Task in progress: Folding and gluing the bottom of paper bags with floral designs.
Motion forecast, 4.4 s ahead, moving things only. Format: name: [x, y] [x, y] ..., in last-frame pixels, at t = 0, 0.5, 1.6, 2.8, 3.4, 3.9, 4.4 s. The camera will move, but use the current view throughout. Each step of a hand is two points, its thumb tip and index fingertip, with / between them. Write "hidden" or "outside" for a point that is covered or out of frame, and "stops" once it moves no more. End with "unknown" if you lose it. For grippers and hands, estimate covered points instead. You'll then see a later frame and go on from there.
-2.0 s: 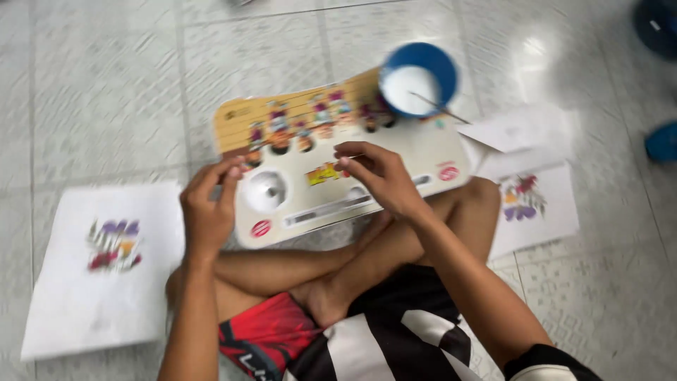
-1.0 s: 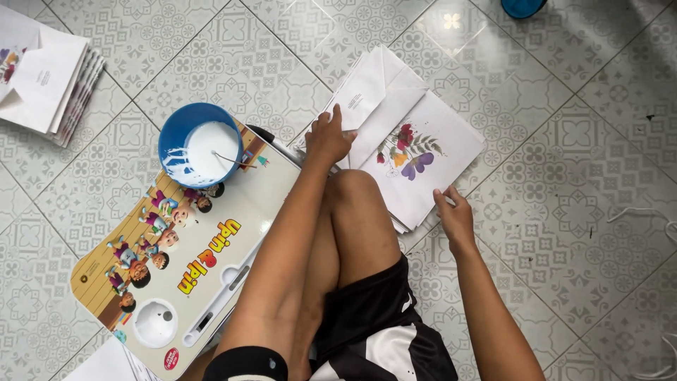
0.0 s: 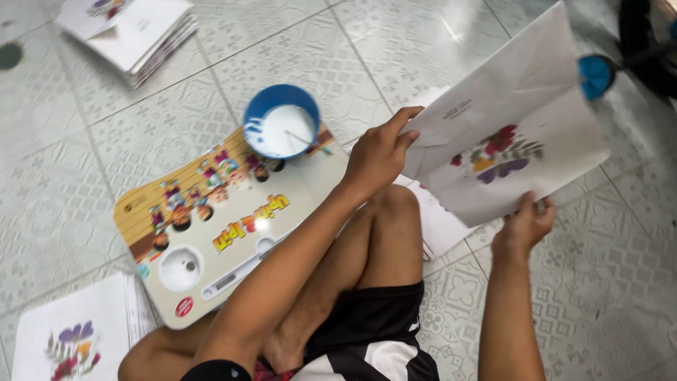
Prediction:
white floral paper bag: [501, 132] [242, 126] [195, 202] [217, 198] [212, 195] stops
thin glue applicator stick: [308, 142] [308, 142] [308, 142] [308, 142] [308, 142] [328, 112] [303, 126]
left hand: [410, 136]/[421, 113] [233, 258]/[220, 235] [232, 278]/[247, 289] [234, 282]/[208, 212] [216, 238]/[191, 213] [211, 233]/[189, 213] [210, 232]/[188, 213]
right hand: [533, 190]/[545, 192] outside [170, 155]/[152, 142] [266, 255]/[231, 192] [285, 161]/[290, 155] [329, 125]/[328, 120] [304, 146]/[302, 142]

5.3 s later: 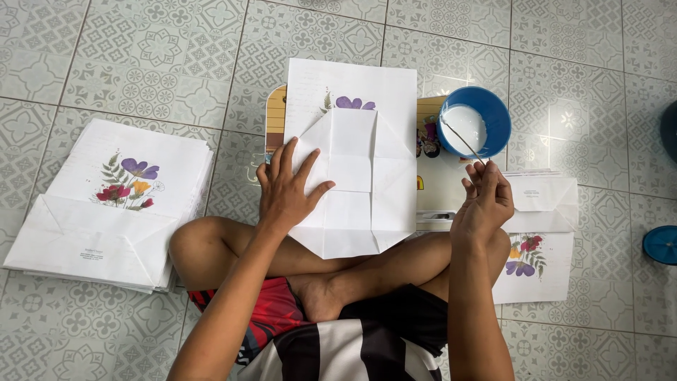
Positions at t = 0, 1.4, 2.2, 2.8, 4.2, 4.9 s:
thin glue applicator stick: [463, 142] [327, 153] [341, 138] [337, 141] [399, 133] [422, 164]
right hand: [495, 169]/[490, 165] [362, 155]/[358, 155] [376, 149]/[373, 147] [368, 151]/[366, 149] [435, 158]/[433, 155] [448, 185]/[447, 181]

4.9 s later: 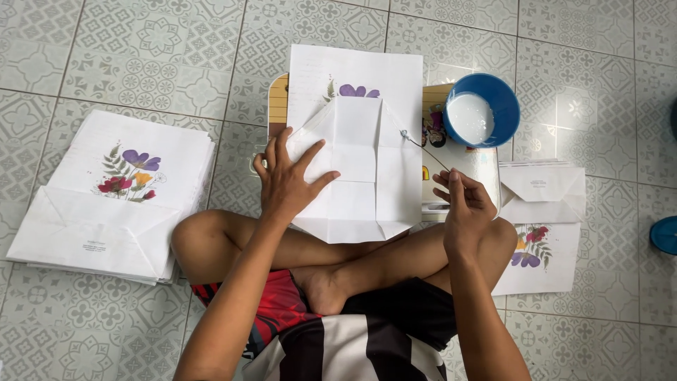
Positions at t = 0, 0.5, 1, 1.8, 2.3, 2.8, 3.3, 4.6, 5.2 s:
white floral paper bag: [355, 141] [354, 140] [354, 139] [354, 140] [354, 122] [355, 120] [356, 120] [353, 119] [351, 119]
thin glue applicator stick: [427, 153] [432, 159] [403, 126] [431, 160] [426, 141] [434, 68] [353, 38] [406, 55] [386, 67]
left hand: [338, 175]/[323, 144] [339, 175]/[322, 144] [338, 174]/[322, 143] [337, 173]/[323, 143] [338, 155]/[318, 113] [344, 157]/[315, 122] [331, 141]/[315, 130] [323, 139]/[317, 118] [322, 136]/[316, 120]
right hand: [453, 175]/[451, 171] [458, 177]/[455, 176] [429, 144]/[428, 141] [457, 181]/[454, 178] [462, 172]/[459, 166] [462, 115]/[455, 102] [377, 79]/[364, 91] [415, 92]/[402, 101] [398, 104]/[385, 114]

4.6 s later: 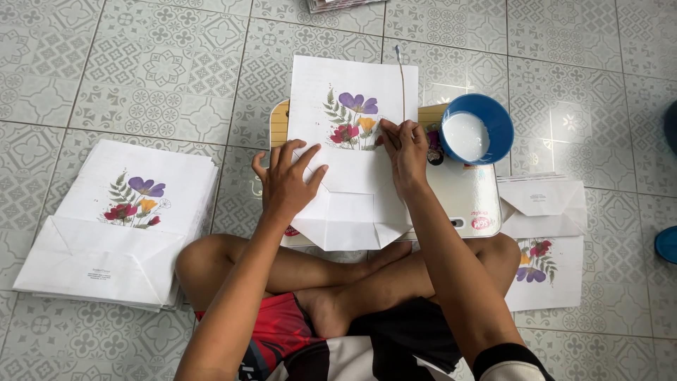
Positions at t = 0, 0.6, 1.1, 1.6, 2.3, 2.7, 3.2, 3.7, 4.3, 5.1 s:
white floral paper bag: [352, 148] [350, 148] [347, 124] stops
thin glue applicator stick: [402, 86] [383, 98] [385, 141] [380, 152] [372, 179] [384, 161] [365, 187] [329, 188] [340, 200] [325, 189]
left hand: [324, 168]/[317, 148] [323, 165]/[317, 150] [320, 140]/[316, 128] [322, 163]/[326, 151] [324, 191]/[316, 151] [322, 191]/[318, 146] [321, 187]/[320, 143] [323, 188]/[320, 138] stops
right hand: [412, 121]/[400, 129] [396, 133]/[384, 142] [405, 165]/[394, 176] [396, 183]/[387, 185] [402, 196]/[400, 188] [418, 188]/[419, 183] [406, 184]/[413, 182] [355, 185]/[359, 179] [363, 194]/[364, 189] [339, 184]/[337, 178]

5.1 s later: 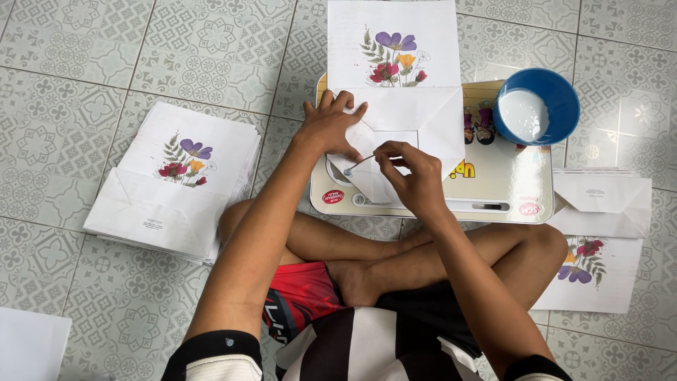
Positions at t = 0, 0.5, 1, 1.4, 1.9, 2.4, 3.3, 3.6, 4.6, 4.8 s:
thin glue applicator stick: [365, 160] [367, 157] [392, 187] [387, 180] [510, 159] [546, 126] [557, 137] [472, 182] [471, 172] [457, 187]
right hand: [380, 156]/[379, 150] [371, 157]/[368, 150] [416, 184]/[413, 179] [408, 179]/[407, 174] [535, 172]/[536, 166] [568, 143]/[573, 137] [607, 167]/[611, 165] [520, 191]/[521, 191] [493, 185]/[494, 179] [478, 199]/[480, 192]

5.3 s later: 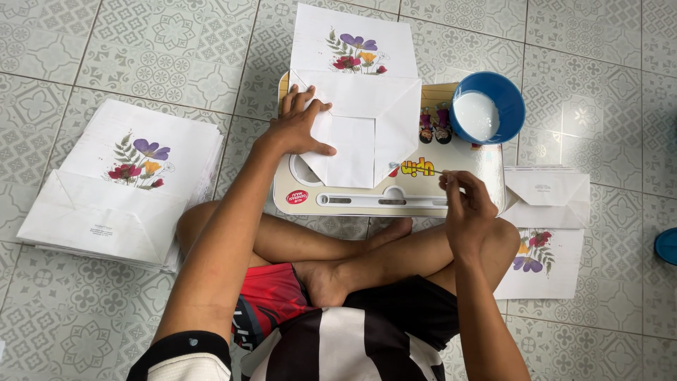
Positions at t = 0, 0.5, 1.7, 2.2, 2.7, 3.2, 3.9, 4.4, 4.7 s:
white floral paper bag: [354, 88] [355, 87] [355, 89] [357, 88] [356, 86] [357, 87] [358, 96] [362, 112] [362, 104]
thin glue applicator stick: [420, 169] [425, 170] [374, 189] [365, 185] [388, 187] [371, 186] [512, 128] [502, 135] [502, 142]
left hand: [332, 151]/[328, 109] [332, 152]/[329, 110] [333, 150]/[329, 109] [332, 149]/[329, 109] [333, 149]/[329, 108] [334, 150]/[329, 108] [334, 168]/[330, 122] [288, 199]/[325, 130] [310, 156]/[317, 108]
right hand: [452, 178]/[454, 173] [449, 181]/[450, 178] [397, 195]/[396, 189] [390, 190]/[389, 185] [408, 192]/[406, 188] [391, 192]/[389, 187] [528, 140]/[530, 132] [510, 144]/[513, 135] [506, 151]/[525, 138]

